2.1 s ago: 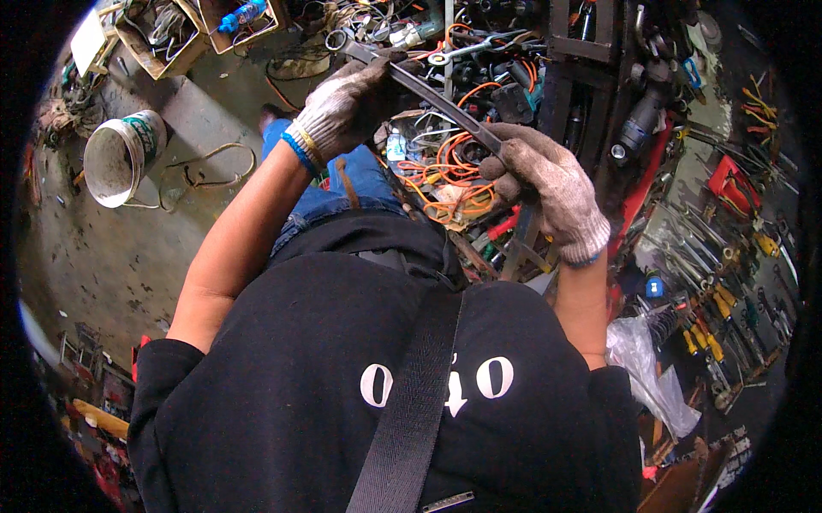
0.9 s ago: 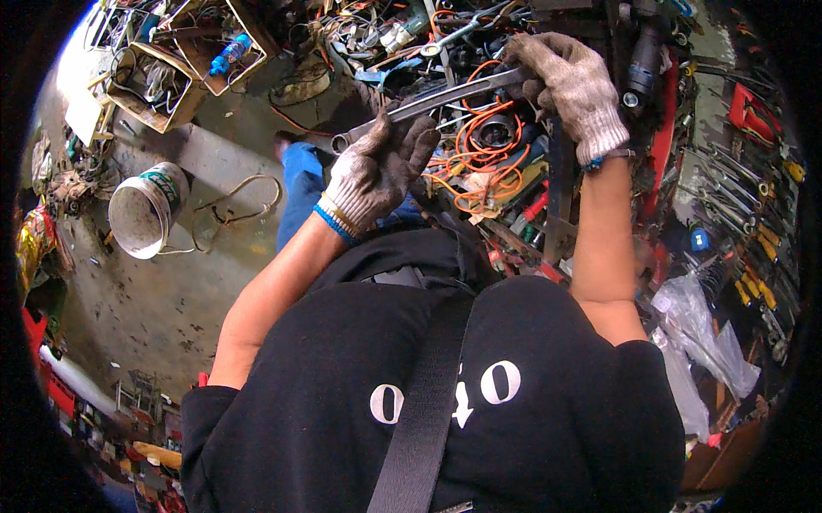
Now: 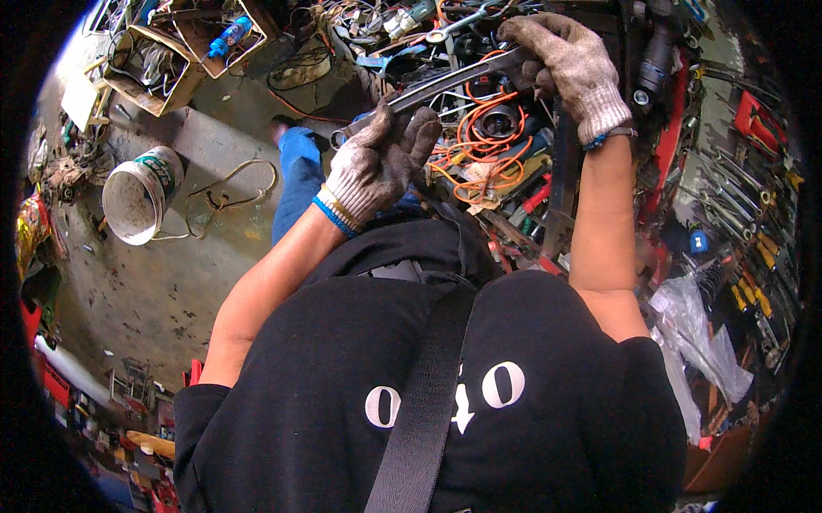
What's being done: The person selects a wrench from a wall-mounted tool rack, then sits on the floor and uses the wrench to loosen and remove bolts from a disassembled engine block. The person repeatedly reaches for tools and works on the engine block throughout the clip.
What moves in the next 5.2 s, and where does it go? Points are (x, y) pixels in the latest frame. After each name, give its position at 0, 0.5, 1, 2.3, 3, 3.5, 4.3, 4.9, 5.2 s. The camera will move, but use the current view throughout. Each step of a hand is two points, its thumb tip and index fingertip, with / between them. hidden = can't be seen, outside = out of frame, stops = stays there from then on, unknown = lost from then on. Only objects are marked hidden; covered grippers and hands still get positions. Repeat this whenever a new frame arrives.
long silver ring wrench: (443, 85) (434, 88) (437, 103) (224, 87) (78, 94) hidden hidden (43, 166) (50, 150)
left hand: (377, 107)/(394, 99) (377, 106)/(399, 105) (412, 119)/(426, 109) (214, 87)/(238, 75) (88, 200)/(92, 184) (71, 247)/(75, 236) (56, 251)/(59, 247) (59, 212)/(65, 211) (59, 179)/(57, 205)
right hand: (515, 26)/(512, 34) (512, 30)/(514, 36) (537, 70)/(532, 77) (272, 102)/(275, 79) (84, 97)/(95, 80) unknown

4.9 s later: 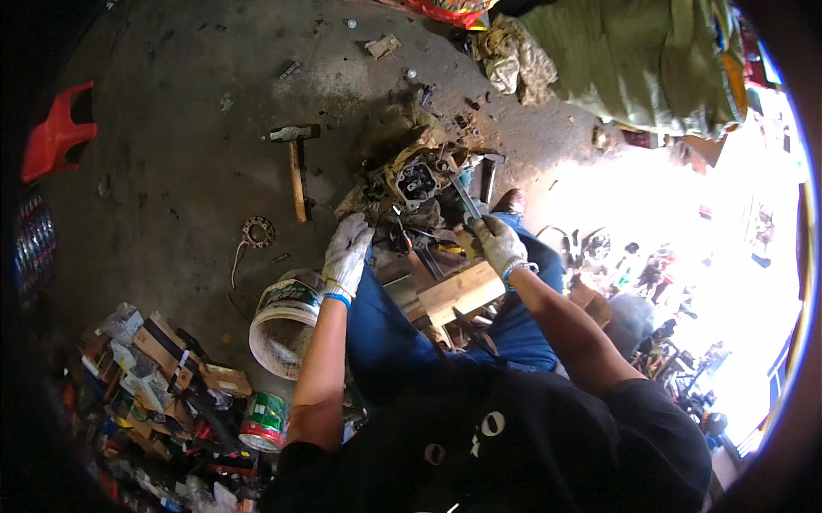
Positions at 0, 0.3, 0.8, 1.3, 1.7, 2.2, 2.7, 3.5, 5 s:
long silver ring wrench: (470, 205) (474, 205) (472, 192) (479, 156) (478, 160) (444, 195) (444, 217) (451, 216) (418, 182)
left hand: (367, 228)/(359, 211) (416, 213)/(390, 165) (421, 202)/(392, 155) (415, 196)/(392, 148) (413, 194)/(390, 145) (410, 192)/(386, 145) (413, 187)/(385, 140) (417, 185)/(389, 142) (428, 215)/(404, 202)
right hand: (475, 223)/(476, 222) (487, 219)/(485, 213) (481, 207)/(478, 201) (491, 166)/(484, 157) (487, 170)/(482, 162) (443, 216)/(436, 215) (440, 217)/(426, 228) (448, 220)/(436, 229) (430, 195)/(447, 209)

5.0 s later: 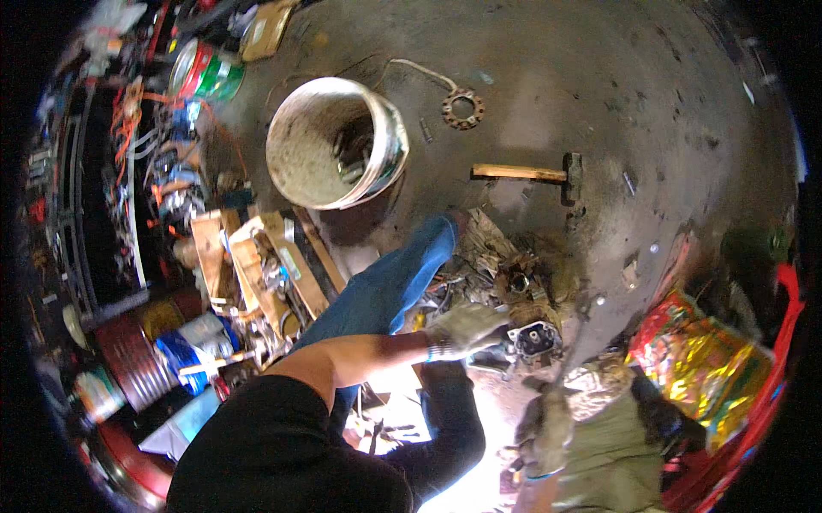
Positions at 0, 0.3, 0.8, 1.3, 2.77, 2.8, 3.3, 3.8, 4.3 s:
long silver ring wrench: (565, 368) (515, 391) (669, 282) outside hidden hidden hidden hidden hidden
left hand: (496, 344)/(509, 315) (448, 357)/(460, 338) (313, 253)/(314, 242) (381, 216)/(378, 214) (137, 172)/(144, 178) (132, 173)/(138, 179) (67, 160)/(62, 166) stops
right hand: (556, 384)/(529, 390) (509, 419)/(496, 423) (663, 317)/(663, 328) (646, 6)/(655, 17) unknown

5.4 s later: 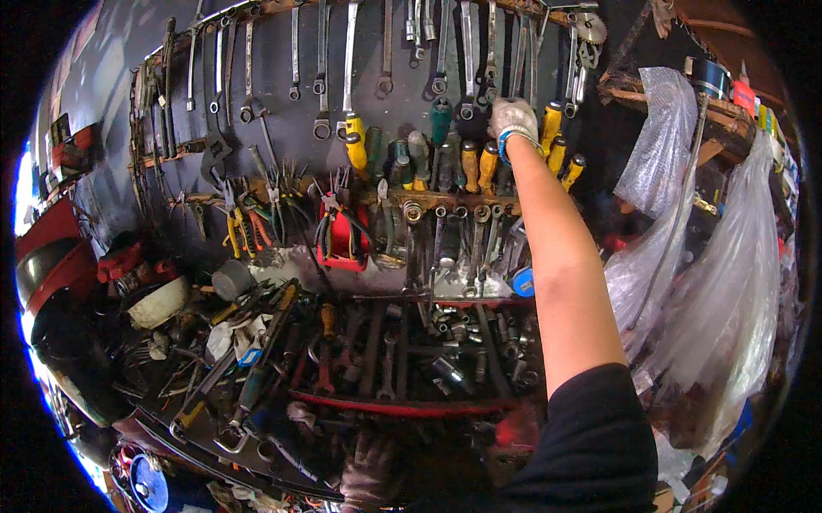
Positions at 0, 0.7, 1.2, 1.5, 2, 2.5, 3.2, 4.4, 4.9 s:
dark steel offset ring wrench: (518, 62) (518, 62) (514, 61) (513, 60) (514, 61) (517, 63) (516, 66) (490, 51) (157, 387)
right hand: (490, 118)/(500, 111) (488, 126)/(502, 118) (493, 128)/(499, 129) (488, 120)/(496, 109) (491, 110)/(513, 100) (492, 111)/(516, 101) (491, 111)/(513, 99) (454, 74)/(473, 67) (329, 310)/(324, 259)

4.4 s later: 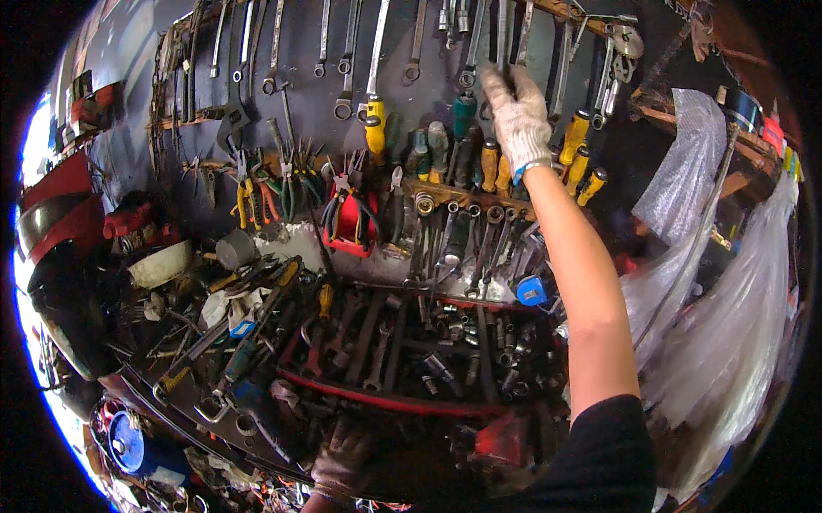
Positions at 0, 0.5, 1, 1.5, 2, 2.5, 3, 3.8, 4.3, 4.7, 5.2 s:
dark steel offset ring wrench: (523, 49) (205, 254) outside hidden hidden hidden hidden hidden hidden outside outside
left hand: (380, 461)/(371, 432) (373, 462)/(371, 427) outside unknown
right hand: (484, 68)/(504, 65) (321, 293)/(323, 240) outside/(224, 506) unknown

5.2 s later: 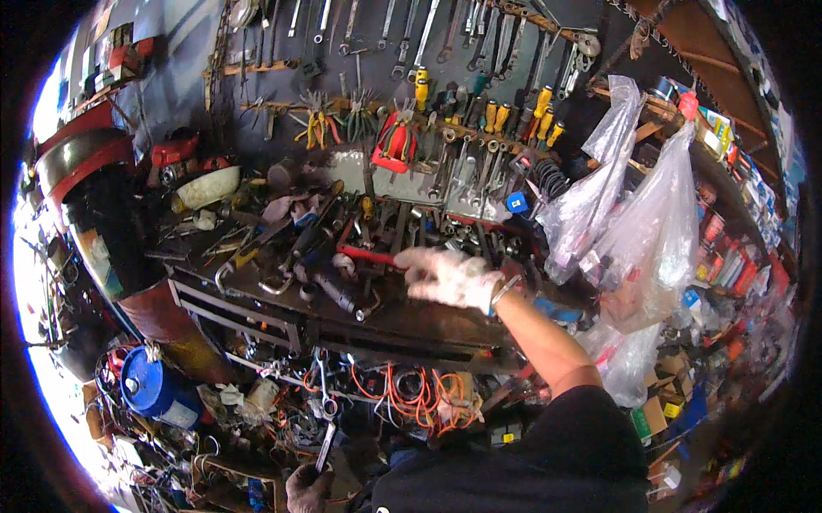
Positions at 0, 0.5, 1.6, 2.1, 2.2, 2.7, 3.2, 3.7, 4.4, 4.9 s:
dark steel offset ring wrench: (325, 449) (345, 405) (358, 374) (358, 381) (351, 379) (284, 421) (277, 485) (278, 493) (282, 497) (286, 501)
large steel offset ring wrench: (536, 69) (536, 69) (542, 62) (558, 48) (544, 52) (400, 224) (373, 320) (370, 341) (377, 379) (376, 384)
left hand: (326, 474)/(315, 465) (351, 424)/(337, 420) (366, 390)/(354, 388) (363, 401)/(353, 398) (360, 399)/(354, 398) (305, 425)/(301, 421) (289, 484)/(287, 480) (290, 492)/(286, 487) (295, 496)/(292, 493) (297, 500)/(293, 496)
right hand: (412, 292)/(401, 263) (555, 96)/(557, 91) (530, 85)/(533, 86) (550, 61)/(546, 60) (543, 70)/(535, 68) (448, 242)/(440, 243) (437, 316)/(430, 314) (435, 332)/(426, 330) (436, 360)/(411, 364) (435, 366)/(410, 362)

